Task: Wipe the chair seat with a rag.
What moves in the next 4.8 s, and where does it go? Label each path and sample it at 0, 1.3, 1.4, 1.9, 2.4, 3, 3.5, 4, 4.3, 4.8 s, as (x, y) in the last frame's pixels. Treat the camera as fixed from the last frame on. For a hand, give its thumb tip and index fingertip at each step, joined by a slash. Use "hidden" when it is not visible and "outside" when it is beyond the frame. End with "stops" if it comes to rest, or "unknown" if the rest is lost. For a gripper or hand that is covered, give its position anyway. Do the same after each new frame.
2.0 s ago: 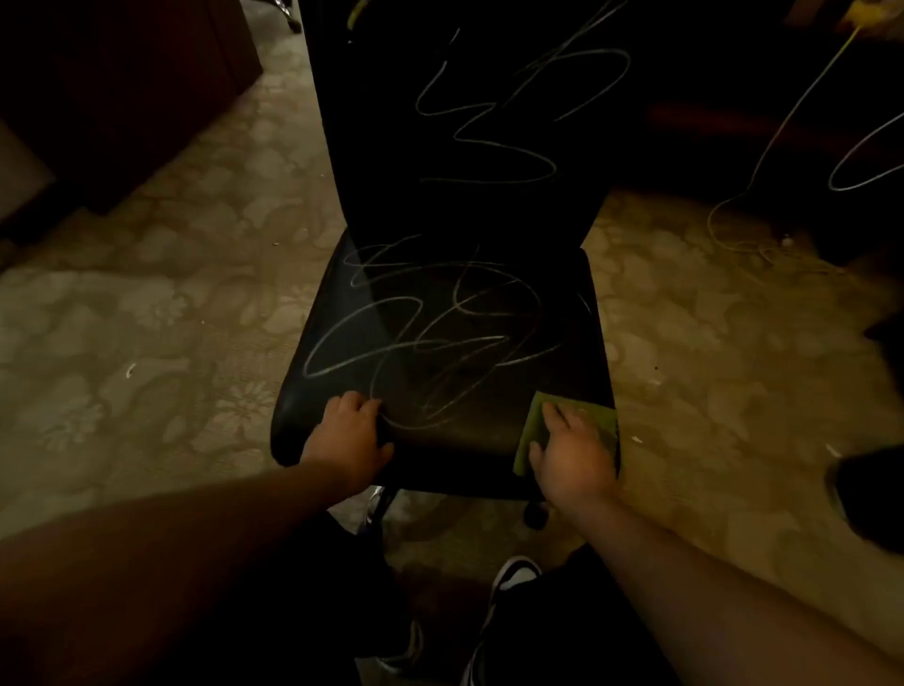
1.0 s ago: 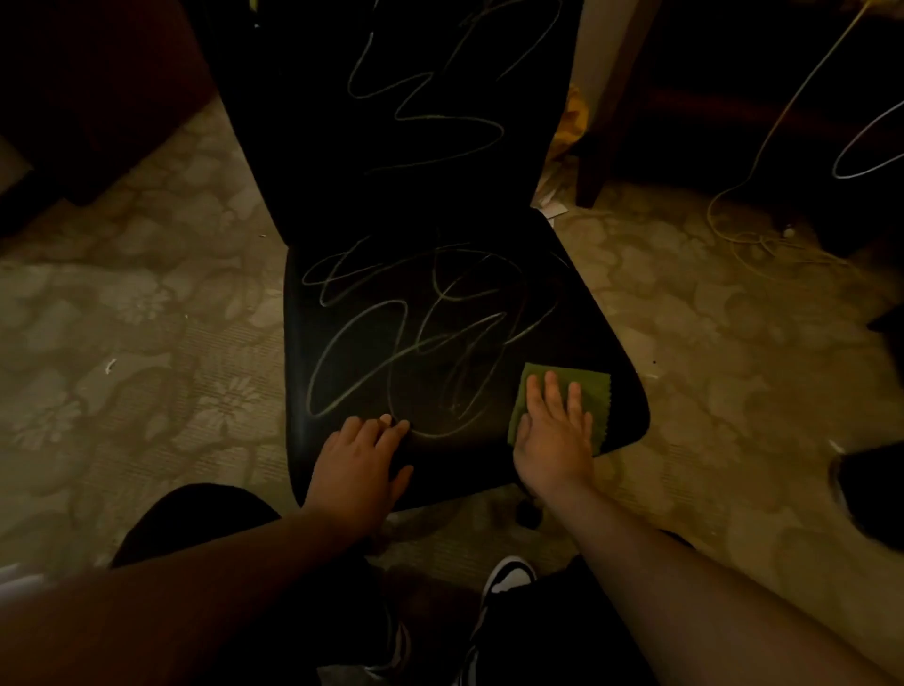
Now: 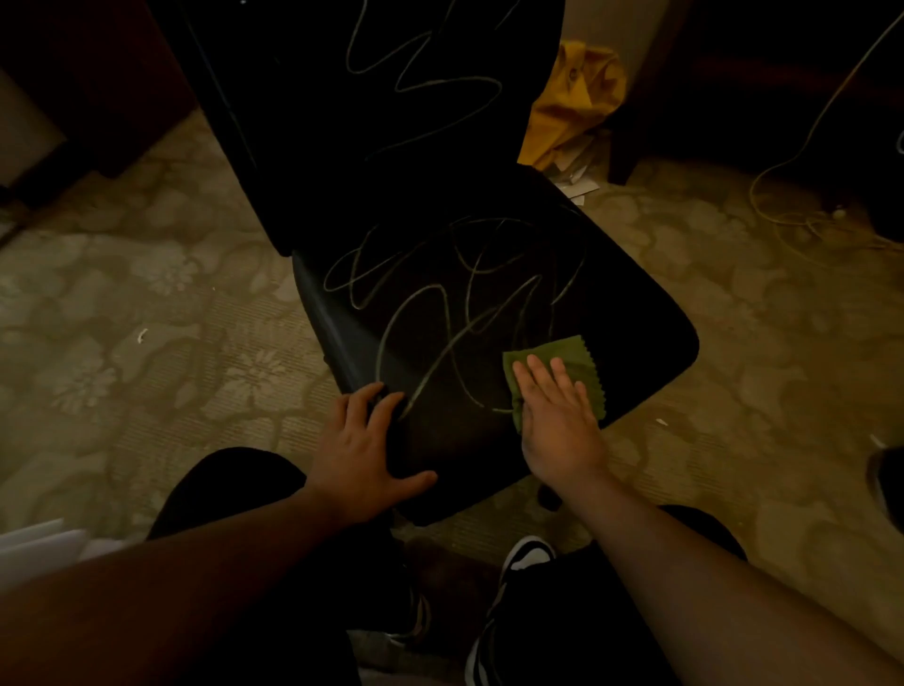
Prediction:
black swivel office chair: (449, 286) (441, 292) (441, 293) (437, 296) (427, 299) (419, 300) (425, 297) stops
green rag: (554, 385) (527, 406) (506, 416) (526, 404) (546, 399) (507, 407) (533, 380) (506, 376) (466, 381) (488, 352)
left hand: (435, 472)/(395, 390) (431, 473)/(416, 400) (431, 473)/(414, 401) (445, 460)/(427, 404) (442, 446)/(415, 393) (450, 440)/(409, 380) (461, 437)/(418, 377) (423, 416)/(392, 381) (414, 414)/(374, 376) (418, 410)/(333, 354)
right hand: (527, 412)/(524, 357) (501, 428)/(490, 386) (478, 445)/(465, 402) (500, 421)/(494, 379) (512, 418)/(509, 376) (476, 436)/(460, 392) (500, 397)/(493, 355) (471, 404)/(459, 361) (442, 420)/(420, 374) (452, 367)/(444, 327)

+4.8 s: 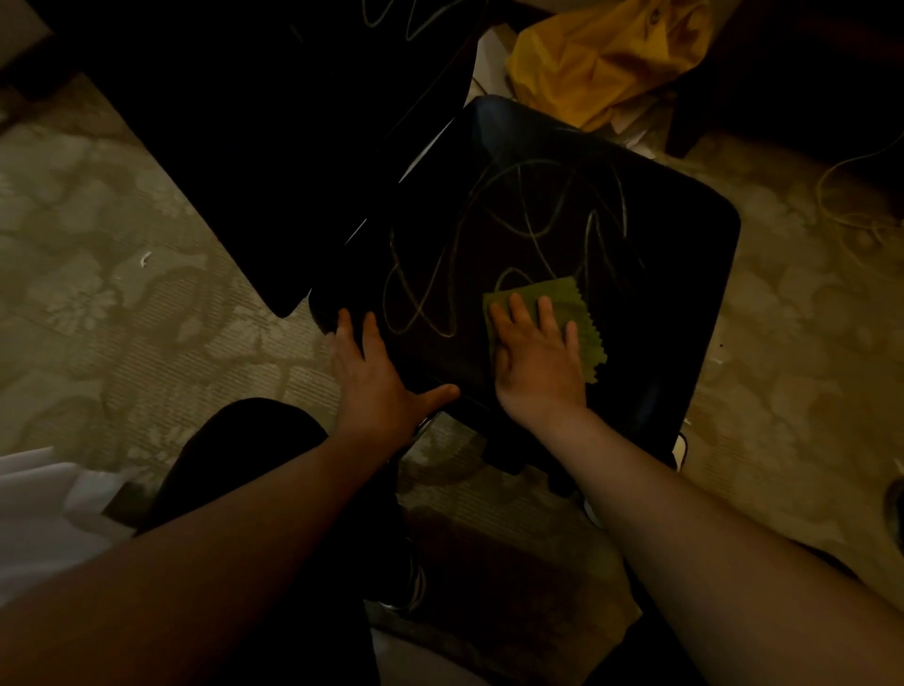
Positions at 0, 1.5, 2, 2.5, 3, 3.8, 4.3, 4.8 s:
black swivel office chair: (477, 255) (467, 245) (471, 234) (472, 231) (475, 232) (486, 234) (486, 236) (492, 231)
green rag: (544, 332) (460, 280) (408, 275) (445, 265) (492, 271) (504, 295) (532, 298) (544, 293)
left hand: (456, 388)/(366, 312) (437, 379)/(339, 297) (429, 357)/(340, 282) (436, 356)/(346, 276) (468, 359)/(408, 286) (466, 362)/(404, 278) (514, 388)/(442, 298) (492, 382)/(431, 282)
right hand: (500, 345)/(496, 298) (425, 292)/(417, 252) (382, 296)/(350, 266) (416, 290)/(391, 258) (463, 291)/(449, 256) (476, 316)/(460, 281) (496, 322)/(485, 280) (514, 311)/(502, 275)

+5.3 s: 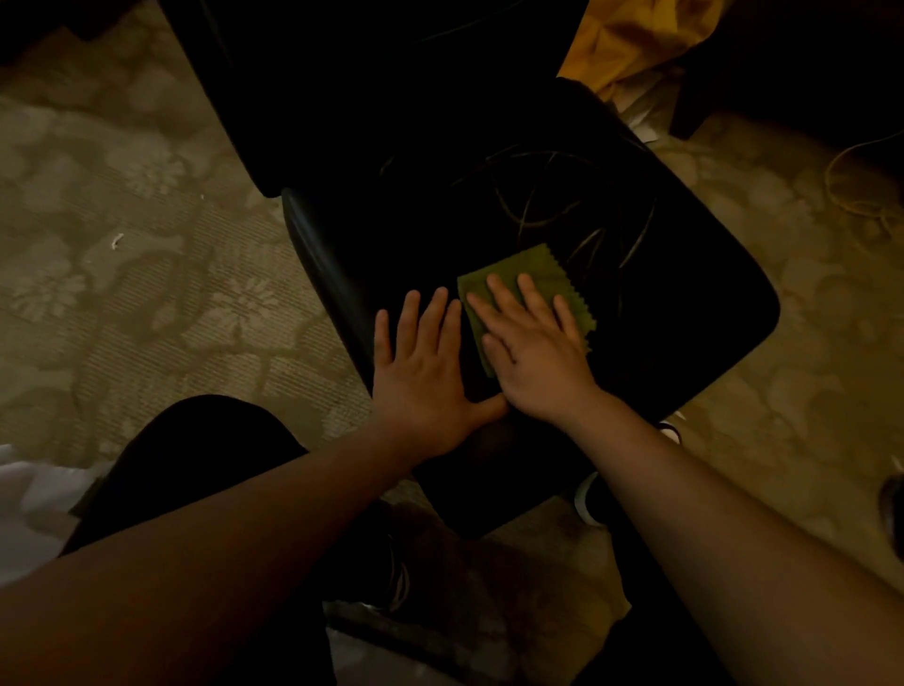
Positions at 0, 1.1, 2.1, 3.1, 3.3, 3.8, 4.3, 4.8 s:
black swivel office chair: (477, 219) (499, 216) (519, 217) (532, 222) (533, 224) (536, 222) (543, 225) (553, 233)
green rag: (525, 307) (538, 317) (556, 320) (582, 325) (604, 323) (572, 330) (601, 332) (555, 335)
left hand: (513, 389)/(450, 297) (485, 355)/(454, 301) (483, 352)/(460, 298) (479, 342)/(467, 290) (475, 338)/(466, 288) (492, 339)/(485, 292) (478, 331)/(475, 281) (490, 337)/(476, 282)
right hand: (487, 332)/(475, 289) (507, 338)/(493, 295) (521, 339)/(509, 295) (549, 340)/(539, 297) (564, 335)/(560, 291) (536, 347)/(527, 301) (558, 341)/(560, 297) (518, 350)/(512, 305)

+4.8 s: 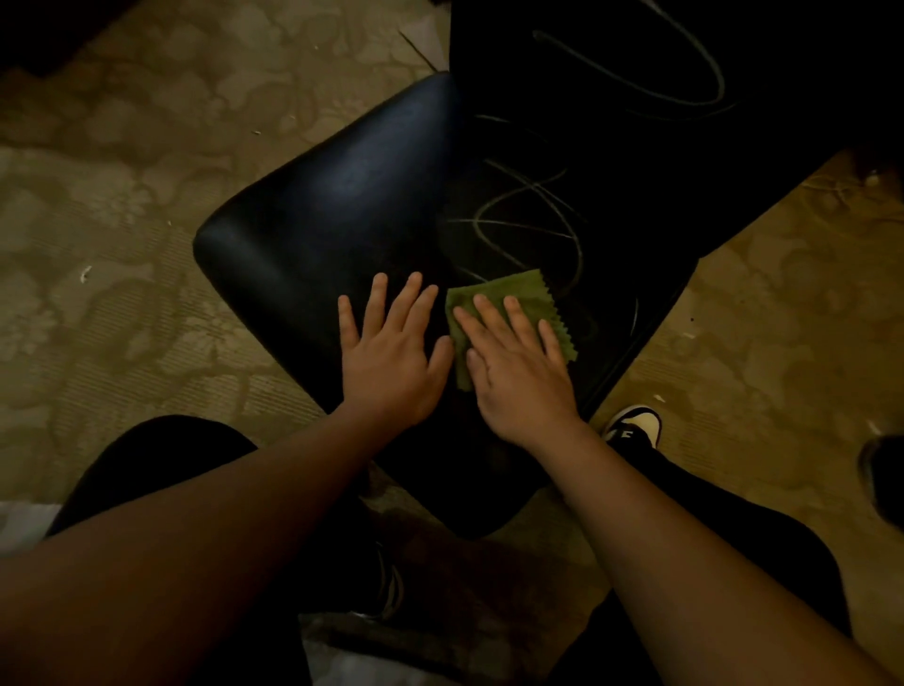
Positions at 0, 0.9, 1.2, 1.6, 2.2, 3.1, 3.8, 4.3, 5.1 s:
black swivel office chair: (497, 229) (505, 243) (510, 249) (511, 252) (512, 253) (514, 251) (507, 246) (501, 249) (496, 243)
green rag: (508, 327) (505, 336) (469, 327) (496, 319) (506, 333) (548, 311) (522, 269) (464, 260) (484, 226)
left hand: (446, 334)/(430, 283) (443, 351)/(425, 296) (408, 338)/(406, 284) (413, 325)/(403, 273) (409, 328)/(408, 280) (436, 314)/(415, 274) (417, 298)/(407, 253) (408, 269)/(395, 226) (405, 255)/(394, 207)
right hand: (473, 345)/(465, 302) (462, 355)/(459, 306) (427, 348)/(421, 302) (463, 338)/(454, 294) (473, 357)/(463, 312) (513, 321)/(511, 278) (487, 280)/(487, 239) (432, 284)/(414, 243) (448, 238)/(455, 187)

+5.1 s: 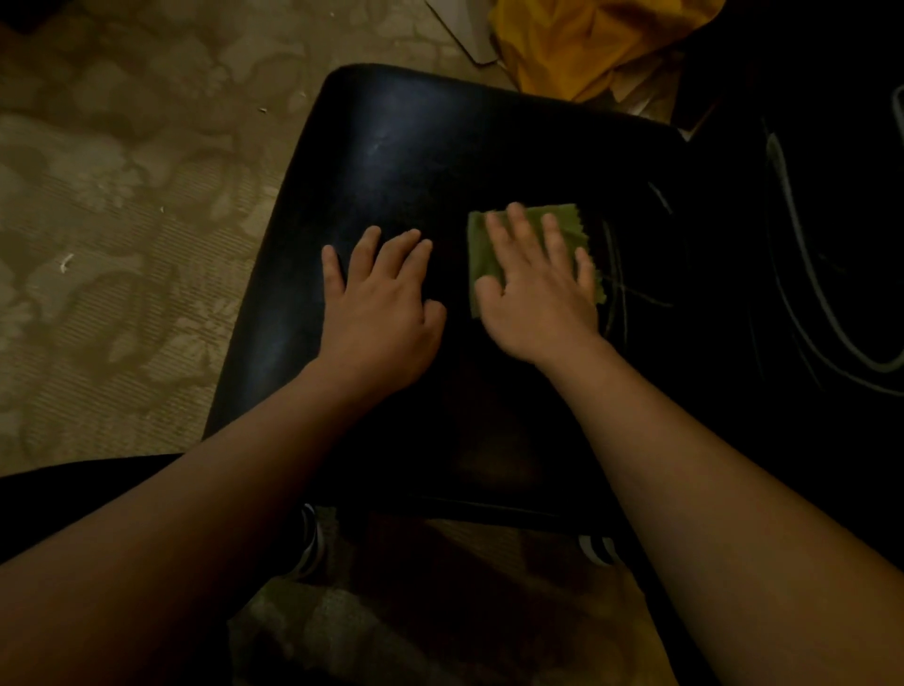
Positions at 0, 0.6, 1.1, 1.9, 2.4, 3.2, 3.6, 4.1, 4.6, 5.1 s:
black swivel office chair: (548, 286) (556, 286) (558, 298) (567, 303) (568, 299) (572, 307) (571, 308) (568, 311) (567, 320) (579, 309)
green rag: (533, 262) (565, 263) (589, 276) (644, 214) (619, 209) (658, 278) (577, 331) (676, 348) (640, 410) (676, 403)
left hand: (435, 294)/(423, 231) (475, 286)/(461, 227) (520, 278)/(514, 222) (540, 280)/(531, 220) (539, 279)/(530, 222) (525, 278)/(520, 228) (531, 277)/(533, 244) (518, 345)/(524, 288) (519, 351)/(523, 292) (502, 357)/(475, 283)
right hand: (487, 275)/(499, 210) (516, 271)/(537, 213) (544, 291)/(552, 229) (617, 208)/(631, 169) (587, 205)/(594, 159) (636, 282)/(644, 233) (526, 364)/(521, 298) (655, 353)/(665, 300) (610, 429)/(606, 365) (636, 407)/(655, 345)

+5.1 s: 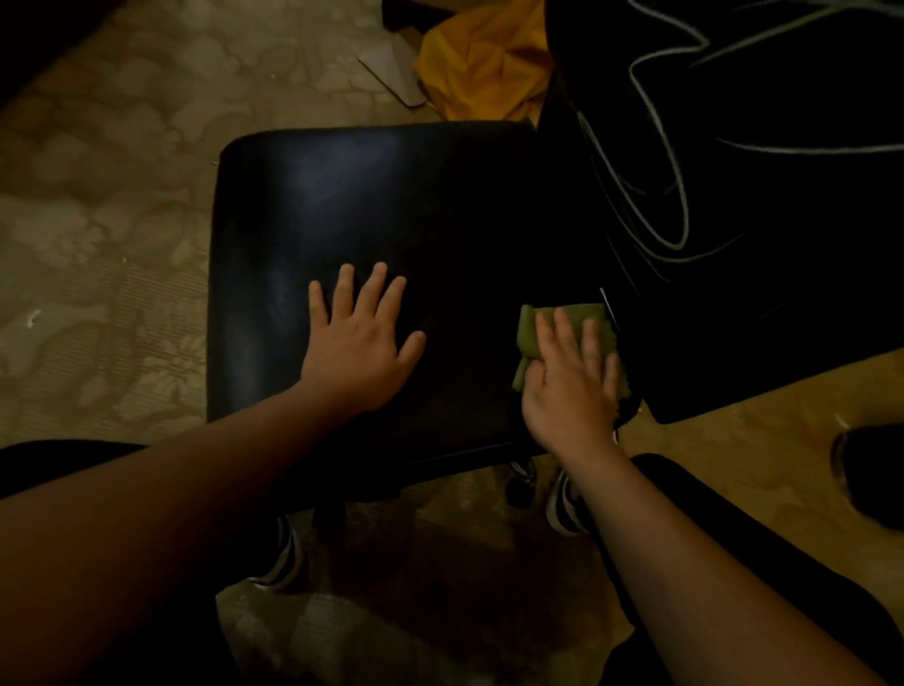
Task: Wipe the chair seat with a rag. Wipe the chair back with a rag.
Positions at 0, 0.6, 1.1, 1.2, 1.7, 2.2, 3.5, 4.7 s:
black swivel office chair: (480, 286) (477, 277) (462, 274) (457, 274) (443, 267) (418, 252) (399, 271) (219, 199)
green rag: (568, 351) (551, 356) (500, 352) (448, 381) (528, 354) (478, 346) (344, 359) outside
left hand: (421, 331)/(396, 276) (386, 328)/(377, 280) (372, 337)/(353, 288) (374, 341)/(356, 292) (337, 341)/(328, 298) (346, 356)/(326, 329) (248, 348)/(242, 324) outside
right hand: (537, 359)/(546, 307) (528, 371)/(517, 322) (461, 371)/(460, 313) (410, 411)/(399, 348) (501, 371)/(490, 320) (436, 361)/(439, 309) (307, 398)/(284, 341) outside

